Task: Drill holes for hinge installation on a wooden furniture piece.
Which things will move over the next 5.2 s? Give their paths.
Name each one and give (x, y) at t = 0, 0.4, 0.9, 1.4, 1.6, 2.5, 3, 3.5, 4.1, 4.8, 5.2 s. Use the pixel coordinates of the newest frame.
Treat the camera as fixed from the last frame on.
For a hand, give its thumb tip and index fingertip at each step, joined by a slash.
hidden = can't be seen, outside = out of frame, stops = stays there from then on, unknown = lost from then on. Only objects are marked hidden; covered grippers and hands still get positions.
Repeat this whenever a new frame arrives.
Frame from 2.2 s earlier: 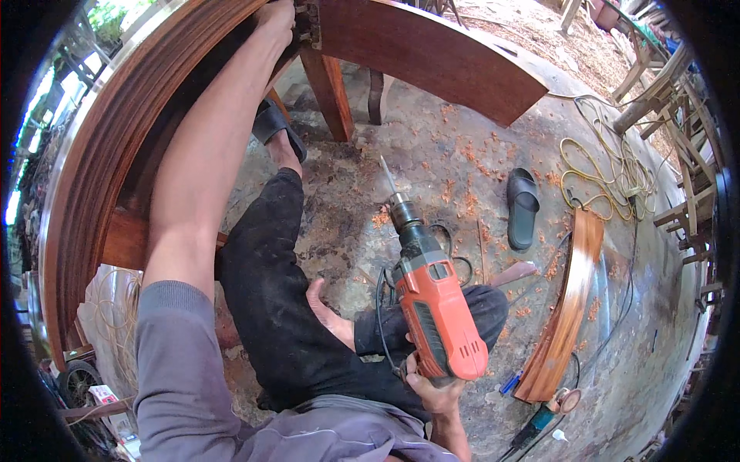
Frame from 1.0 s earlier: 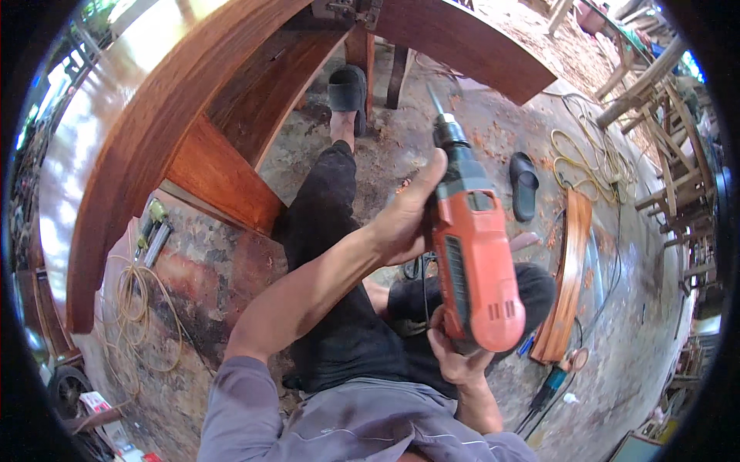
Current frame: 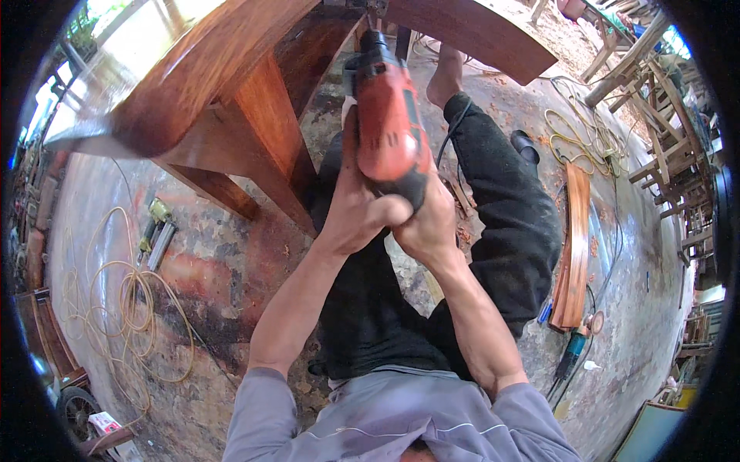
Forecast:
red and black electric drill: (387, 121) (362, 76) (371, 73) (366, 72) (364, 70) (364, 59) (365, 58) (365, 60) (366, 61) (400, 119) (480, 202)
long steel driver bit: (371, 22) hidden hidden hidden hidden hidden hidden hidden hidden (353, 28) hidden
left hand: (415, 184)/(377, 107) (391, 98)/(364, 70) (395, 93)/(374, 70) (387, 93)/(367, 67) (385, 90)/(366, 64) (384, 69)/(364, 57) (383, 71)/(366, 58) (385, 73)/(365, 57) (389, 68)/(368, 56) (313, 80)/(356, 84) (368, 81)/(372, 89)
right hand: (391, 203)/(407, 144) (371, 141)/(395, 86) (384, 132)/(405, 79) (379, 131)/(400, 76) (375, 128)/(395, 76) (382, 119)/(396, 71) (382, 122)/(396, 72) (383, 119)/(395, 72) (396, 116)/(401, 65) (403, 191)/(415, 152) (451, 283)/(468, 253)

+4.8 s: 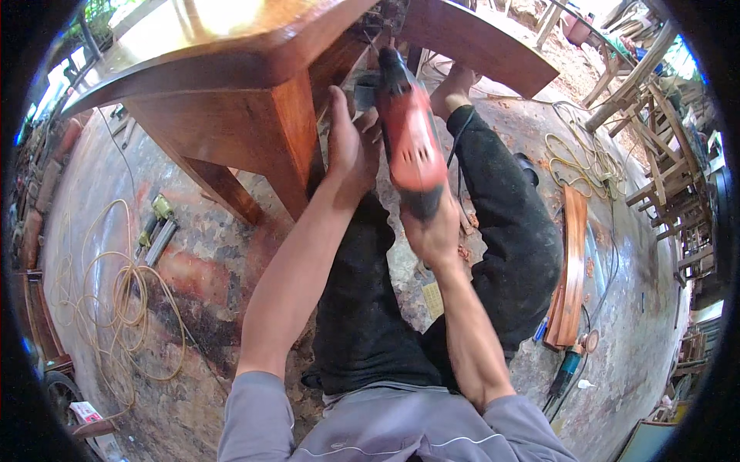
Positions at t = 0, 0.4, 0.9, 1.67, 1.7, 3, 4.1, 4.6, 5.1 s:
red and black electric drill: (409, 133) (481, 214) (684, 317) hidden hidden hidden (562, 332) (552, 329) (530, 337)
long steel driver bit: (372, 44) hidden hidden hidden hidden hidden (500, 120) stops
left hand: (331, 90)/(368, 98) (379, 97)/(382, 105) (410, 124)/(404, 115) (398, 189)/(387, 191) (396, 187)/(385, 190) (417, 184)/(412, 185) (480, 91)/(492, 76) (507, 135)/(537, 163) (514, 146)/(537, 189)
right hand: (409, 202)/(422, 165) (451, 291)/(469, 263) (600, 378)/(653, 301) (615, 448)/(677, 375) (617, 453)/(681, 381) (590, 461)/(651, 400) (535, 411)/(541, 356) (522, 408)/(516, 357) (487, 412)/(492, 369)

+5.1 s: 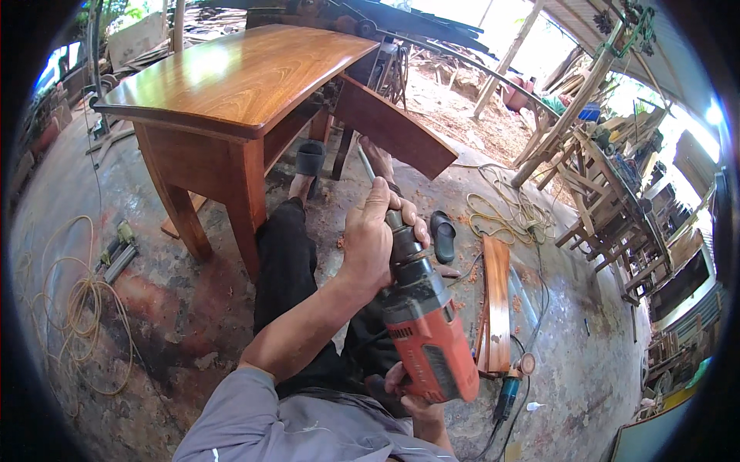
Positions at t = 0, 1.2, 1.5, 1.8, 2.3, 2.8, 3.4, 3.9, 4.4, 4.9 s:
red and black electric drill: (428, 333) (412, 336) (416, 342) (413, 336) (414, 333) (420, 333) (420, 330) (393, 331) stops
long steel driver bit: (367, 164) (368, 191) (372, 197) (362, 196) (365, 193) (359, 195) (350, 192) (315, 208) stops
left hand: (375, 179)/(392, 204) (419, 240)/(408, 239) (427, 246)/(411, 243) (419, 241)/(402, 239) (359, 215)/(398, 211) (362, 200)/(387, 206) (373, 210)/(389, 205) (362, 229)/(357, 226) (363, 232)/(357, 227) (368, 229)/(360, 234)
right hand: (402, 401)/(400, 364) (389, 405)/(380, 373) (400, 407)/(387, 374) (402, 405)/(386, 368) (424, 403)/(396, 353) (423, 402)/(395, 354) (421, 398)/(397, 343) (402, 402)/(381, 356) stops

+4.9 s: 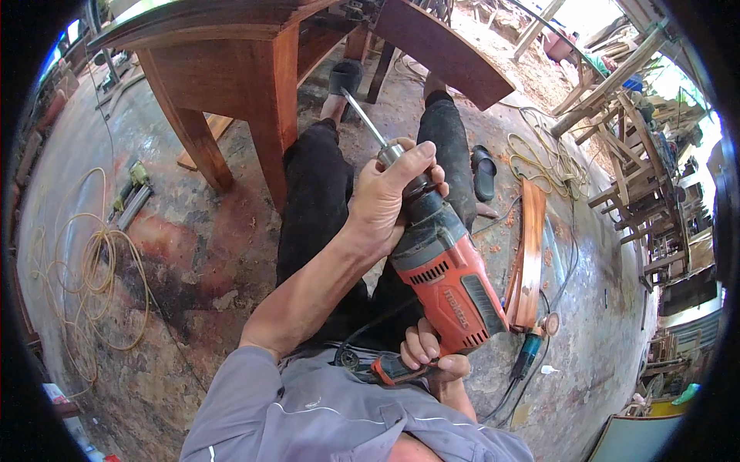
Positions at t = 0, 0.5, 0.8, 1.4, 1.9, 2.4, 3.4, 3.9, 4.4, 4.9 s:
red and black electric drill: (449, 280) (449, 282) (444, 283) (450, 276) (428, 198) (352, 97) (350, 54) stops
long steel driver bit: (364, 117) (362, 117) (358, 115) (364, 100) (357, 80) hidden hidden hidden hidden hidden
left hand: (429, 148)/(418, 154) (426, 146)/(412, 146) (432, 154)/(421, 158) (434, 133)/(430, 143) (398, 114)/(413, 132) (377, 110)/(360, 90) (361, 59)/(356, 44) (361, 60)/(355, 45) (364, 79)/(350, 72) (317, 129)/(309, 129)
right hand: (446, 364)/(426, 306) (447, 364)/(424, 306) (443, 365)/(419, 309) (446, 355)/(419, 317) (409, 271)/(411, 216) (358, 156)/(387, 103) (346, 102)/(371, 63) (348, 103)/(370, 65) (351, 98)/(372, 62) (354, 96)/(376, 57)

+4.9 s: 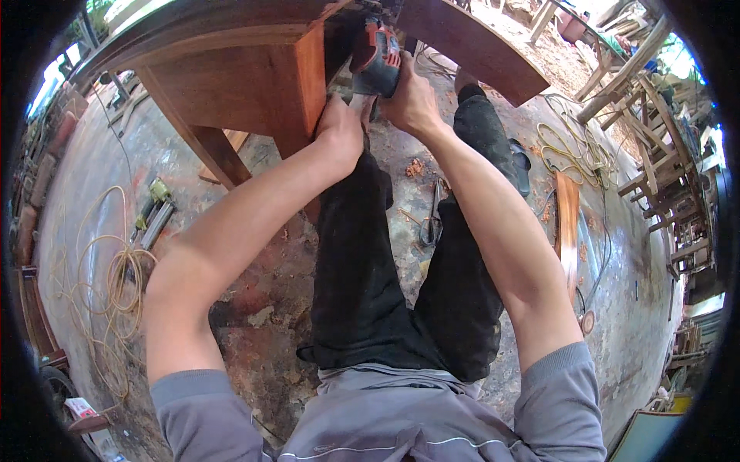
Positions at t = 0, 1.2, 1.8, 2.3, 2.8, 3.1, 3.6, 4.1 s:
red and black electric drill: (376, 58) (377, 58) (376, 60) (374, 58) (371, 56) (369, 56) (368, 54) (364, 41)
left hand: (349, 136)/(340, 136) (346, 150)/(339, 151) (345, 151)/(338, 151) (344, 150)/(337, 150) (345, 148)/(336, 147) (341, 150)/(332, 151) (374, 97)/(371, 108) (374, 37)/(377, 34)
right hand: (385, 97)/(405, 54) (385, 99)/(405, 51) (385, 94)/(405, 44) (383, 95)/(399, 55) (382, 93)/(401, 51) (378, 93)/(396, 49) (373, 88)/(396, 54) (378, 75)/(393, 55)

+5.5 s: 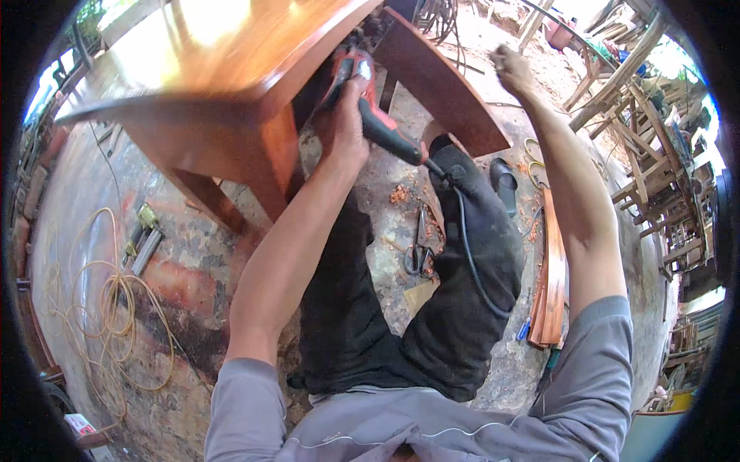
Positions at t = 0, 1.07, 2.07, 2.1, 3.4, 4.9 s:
red and black electric drill: (356, 90) (356, 125) (366, 135) (367, 135) (370, 136) (443, 186)
curved wooden cabinet door: (439, 87) (447, 54) (423, 65) (422, 64) (422, 66) (439, 77)
left hand: (360, 80)/(342, 72) (348, 130)/(347, 122) (362, 146)/(358, 134) (363, 147)/(359, 134) (370, 147)/(359, 132) (386, 59)/(410, 72)
right hand: (482, 55)/(490, 58) (466, 54)/(471, 50) (438, 77)/(443, 64) (439, 76)/(443, 63) (438, 71)/(450, 64) (422, 290)/(427, 252)

